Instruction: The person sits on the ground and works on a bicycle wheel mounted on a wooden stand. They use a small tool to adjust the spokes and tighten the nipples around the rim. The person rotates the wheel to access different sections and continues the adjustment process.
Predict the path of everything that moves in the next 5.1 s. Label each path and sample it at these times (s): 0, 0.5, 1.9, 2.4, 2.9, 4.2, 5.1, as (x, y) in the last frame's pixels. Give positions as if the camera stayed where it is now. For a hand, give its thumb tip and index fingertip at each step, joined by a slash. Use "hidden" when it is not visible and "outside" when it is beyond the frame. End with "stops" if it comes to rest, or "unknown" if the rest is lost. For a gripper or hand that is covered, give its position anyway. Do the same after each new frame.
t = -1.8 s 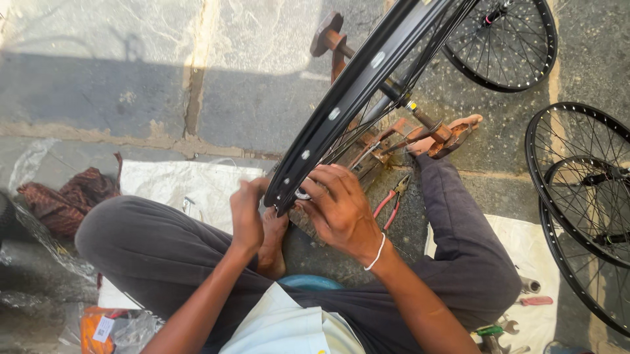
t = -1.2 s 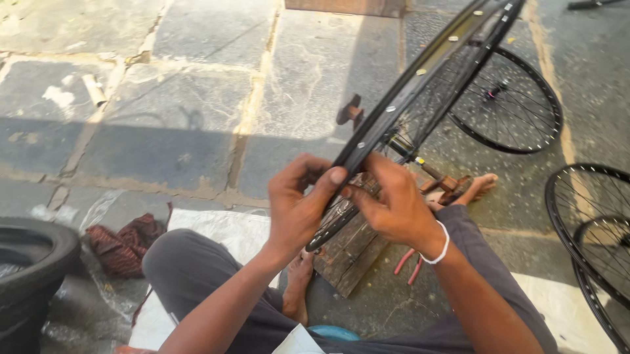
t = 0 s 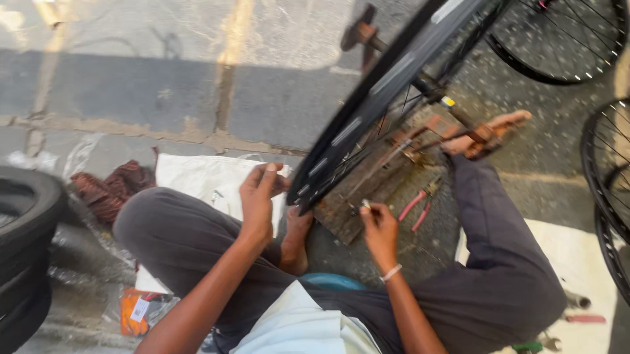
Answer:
black spoked bicycle wheel: (418, 81) (384, 67) (378, 71) (383, 72) (390, 70) (401, 64) (456, 75)
small round metal spoke wrench: (366, 205) (343, 176) (339, 175) (339, 175) (339, 175) (339, 177) hidden
left hand: (272, 172)/(281, 173) (294, 186)/(298, 190) (300, 192)/(301, 195) (310, 198)/(299, 182) (302, 199)/(294, 185) (294, 208)/(282, 186) (349, 171)/(333, 118)
right hand: (364, 208)/(365, 206) (337, 185)/(343, 177) (333, 183)/(338, 176) (334, 183)/(338, 176) (334, 182)/(339, 175) (331, 188)/(337, 178) (342, 139)/(357, 106)

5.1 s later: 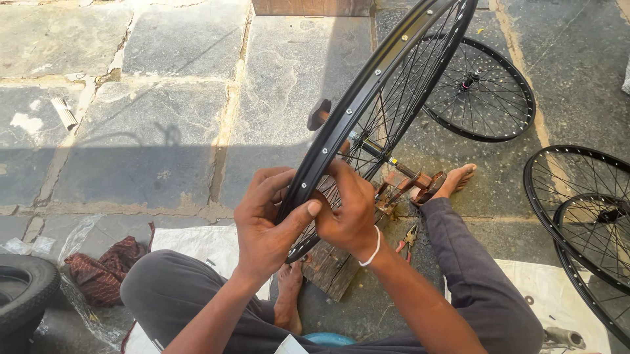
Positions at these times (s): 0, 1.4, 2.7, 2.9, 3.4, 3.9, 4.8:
black spoked bicycle wheel: (372, 143) (361, 138) (367, 140) (368, 139) (364, 140) (350, 136) (362, 142)
left hand: (314, 204)/(302, 170) (252, 217)/(261, 218) (285, 236)/(289, 240) (288, 238)/(291, 240) (304, 246)/(296, 233) (284, 207)/(275, 197) (304, 249)/(299, 240)
right hand: (310, 185)/(317, 163) (336, 243)/(341, 237) (329, 238)/(332, 229) stops

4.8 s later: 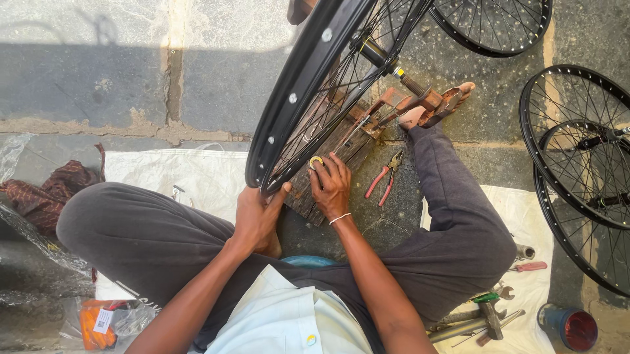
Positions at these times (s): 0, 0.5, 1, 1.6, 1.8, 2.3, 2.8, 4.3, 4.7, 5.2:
black spoked bicycle wheel: (369, 53) (380, 44) (382, 51) (397, 38) (403, 35) (394, 53) stops
small round metal spoke wrench: (316, 162) (288, 173) (323, 136) (384, 74) (411, 46) (366, 193) (362, 192) (297, 192) (290, 200) (295, 194)
left hand: (286, 187)/(280, 175) (271, 195)/(250, 156) (317, 142)/(295, 79) (363, 87)/outside (369, 72)/outside (280, 99)/(287, 101) (319, 135)/(303, 141) stops
right hand: (312, 172)/(315, 162) (291, 180)/(293, 165) (309, 102)/(318, 72) (351, 74)/(365, 51) (400, 71)/(406, 61) (364, 197)/(365, 198) (360, 194)/(361, 194) (284, 197)/(299, 193) (281, 189)/(293, 196) (288, 187)/(292, 179)

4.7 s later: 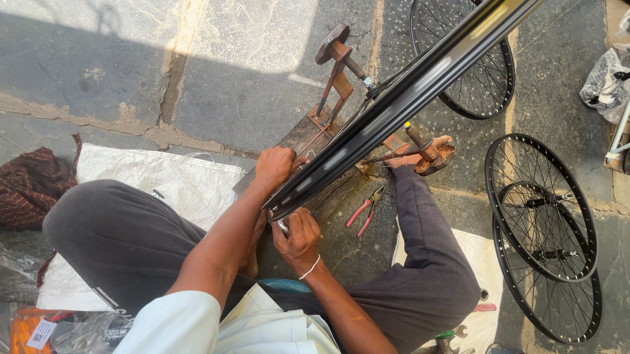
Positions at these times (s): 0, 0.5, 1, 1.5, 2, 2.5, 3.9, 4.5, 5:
black spoked bicycle wheel: (386, 103) (385, 103) (380, 101) (375, 99) (374, 98) (372, 93) (388, 85) (364, 101) (362, 101)
small round metal spoke wrench: (282, 226) (286, 219) (289, 235) (283, 217) (283, 214) (329, 187) (431, 113) hidden hidden
left hand: (310, 161)/(288, 166) (308, 160)/(288, 165) (297, 159)/(287, 163) (296, 160)/(284, 165) (295, 162)/(284, 164) (276, 170)/(272, 162) (407, 138)/(401, 97) (239, 186)/(247, 192) (266, 202)/(267, 205)
right hand: (273, 213)/(286, 222) (278, 212)/(285, 205) (269, 218)/(292, 236) (274, 214)/(284, 215) (275, 211)/(286, 211) (321, 198)/(327, 189) (426, 131)/(421, 128) (307, 180)/(317, 200) (305, 177)/(311, 195)

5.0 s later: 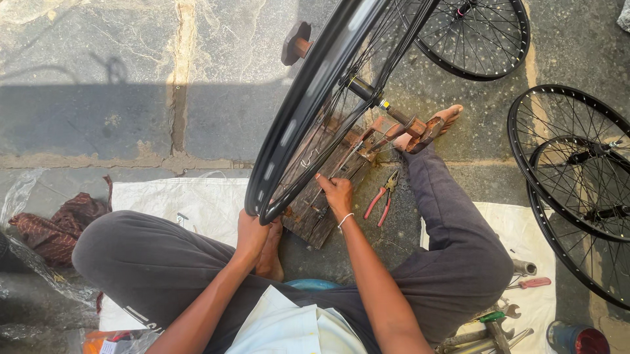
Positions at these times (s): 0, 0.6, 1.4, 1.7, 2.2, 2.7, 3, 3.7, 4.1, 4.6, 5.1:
black spoked bicycle wheel: (358, 88) (358, 88) (359, 91) (359, 89) (358, 91) (357, 83) (356, 88) (367, 93) (357, 96) (370, 83) (355, 86)
small round metal spoke wrench: hidden hidden hidden hidden hidden (329, 186) (280, 209) hidden hidden (350, 204) (346, 217)
left hand: (272, 207)/(275, 209) (288, 209)/(278, 196) (243, 177)/(222, 142) (291, 176)/(269, 139) (283, 218)/(277, 205) (256, 221)/(253, 203) (253, 218)/(260, 208) (266, 177)/(273, 167) (281, 124)/(276, 115) (233, 171)/(250, 174) (291, 162)/(288, 165)
right hand: (317, 176)/(327, 193) (317, 176)/(330, 195) (318, 177)/(333, 197) (320, 178)/(333, 197) (318, 178)/(333, 197) (320, 186)/(329, 190) (287, 219)/(284, 202) (283, 194)/(286, 156) (293, 156)/(302, 130) (347, 208)/(345, 209) (346, 217)/(343, 220)

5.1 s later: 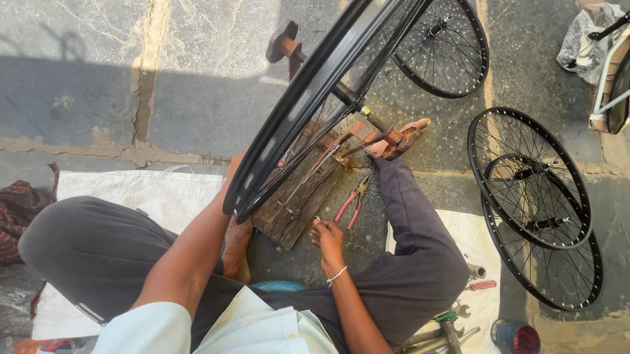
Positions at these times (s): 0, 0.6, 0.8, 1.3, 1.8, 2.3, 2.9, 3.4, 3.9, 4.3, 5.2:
black spoked bicycle wheel: (341, 92) (362, 98) (362, 98) (362, 98) (359, 97) (360, 99) (350, 96) (351, 95) (352, 93) (356, 87) (345, 94)
small round metal spoke wrench: (317, 220) (314, 222) (314, 222) (293, 213) (263, 226) (267, 222) (253, 238) (258, 226) (258, 230) (298, 197) hidden
left hand: (268, 160)/(264, 163) (285, 163)/(272, 168) (286, 163)/(271, 168) (288, 164)/(268, 174) (287, 164)/(269, 172) (286, 164)/(270, 171) (279, 164)/(270, 169) (280, 164)/(270, 169) (278, 163)/(270, 168) (277, 161)/(267, 162) (264, 176)/(266, 156)
right hand: (317, 220)/(313, 222) (315, 223)/(312, 224) (315, 223)/(313, 225) (289, 218)/(292, 220) (254, 220)/(267, 224) (256, 216)/(263, 211) (234, 223)/(257, 238) (248, 220)/(259, 222) (249, 222)/(262, 229) (285, 212)/(291, 203) (272, 183)/(279, 144)

